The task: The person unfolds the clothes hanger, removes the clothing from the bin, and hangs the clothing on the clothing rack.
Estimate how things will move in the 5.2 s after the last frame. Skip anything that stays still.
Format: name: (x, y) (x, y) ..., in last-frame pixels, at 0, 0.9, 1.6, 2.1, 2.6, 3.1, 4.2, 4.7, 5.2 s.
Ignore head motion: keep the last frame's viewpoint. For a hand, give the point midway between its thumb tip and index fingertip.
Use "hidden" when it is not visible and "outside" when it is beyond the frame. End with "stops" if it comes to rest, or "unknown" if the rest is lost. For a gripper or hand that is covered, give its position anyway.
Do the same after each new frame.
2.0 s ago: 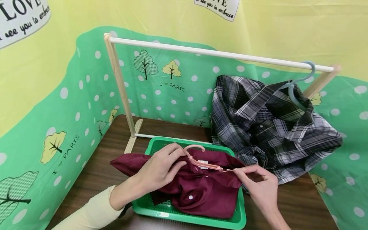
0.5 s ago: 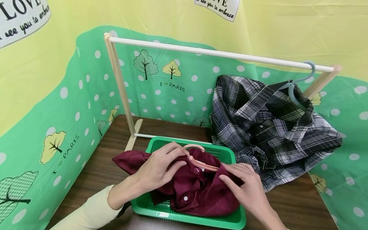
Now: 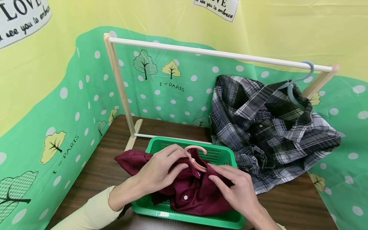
pink folding hanger: (193, 160) (204, 146) (199, 152) (202, 154) (204, 151) (201, 152) (204, 156) stops
left hand: (195, 164) (185, 173) (190, 159) (190, 162) (188, 165) (189, 163) (190, 165) (191, 166) (188, 169)
right hand: (216, 173) (227, 167) (225, 171) (219, 170) (222, 169) (221, 170) (220, 174) stops

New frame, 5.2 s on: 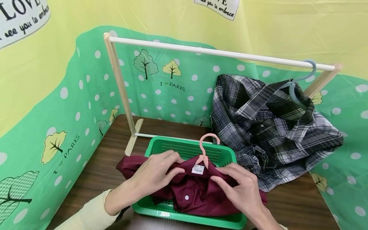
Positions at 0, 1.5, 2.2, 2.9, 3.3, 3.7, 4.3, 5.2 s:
maroon button-up shirt: (190, 187) (190, 184) (185, 169) (178, 144) (174, 133) (172, 133) stops
pink folding hanger: (204, 157) (208, 155) (188, 126) (169, 86) (162, 62) (158, 66) (155, 67) (154, 66)
left hand: (188, 169) (169, 157) (153, 139) (134, 108) (129, 89) (129, 91) (125, 93) (174, 165)
right hand: (219, 176) (223, 172) (250, 172) (245, 183) stops

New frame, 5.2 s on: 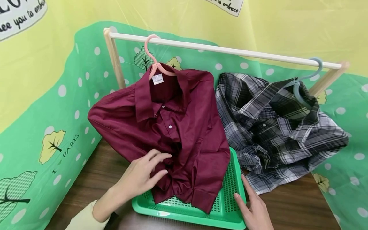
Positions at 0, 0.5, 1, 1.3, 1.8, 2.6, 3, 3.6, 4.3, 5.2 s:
maroon button-up shirt: (171, 133) (171, 133) (171, 133) (170, 133) (170, 131) (165, 124) (164, 122) stops
left hand: (175, 165) (180, 184) (181, 190) (179, 185) (180, 169) (165, 135) (173, 141) (167, 140) (156, 135) (179, 158)

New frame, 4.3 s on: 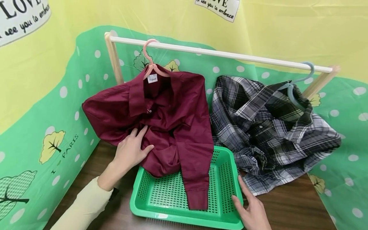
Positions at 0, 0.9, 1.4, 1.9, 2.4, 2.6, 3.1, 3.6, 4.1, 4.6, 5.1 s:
left hand: (154, 136) (177, 159) (170, 143) (162, 137) (165, 140) (174, 146) (175, 148) (162, 130) (153, 133) (167, 144) (188, 166)

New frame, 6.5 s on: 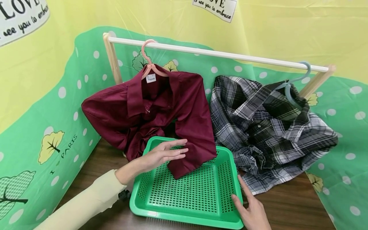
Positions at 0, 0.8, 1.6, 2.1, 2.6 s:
maroon button-up shirt: (160, 115) (155, 111) (152, 111) stops
left hand: (189, 147) (180, 127) (164, 131) (158, 132) (152, 134)

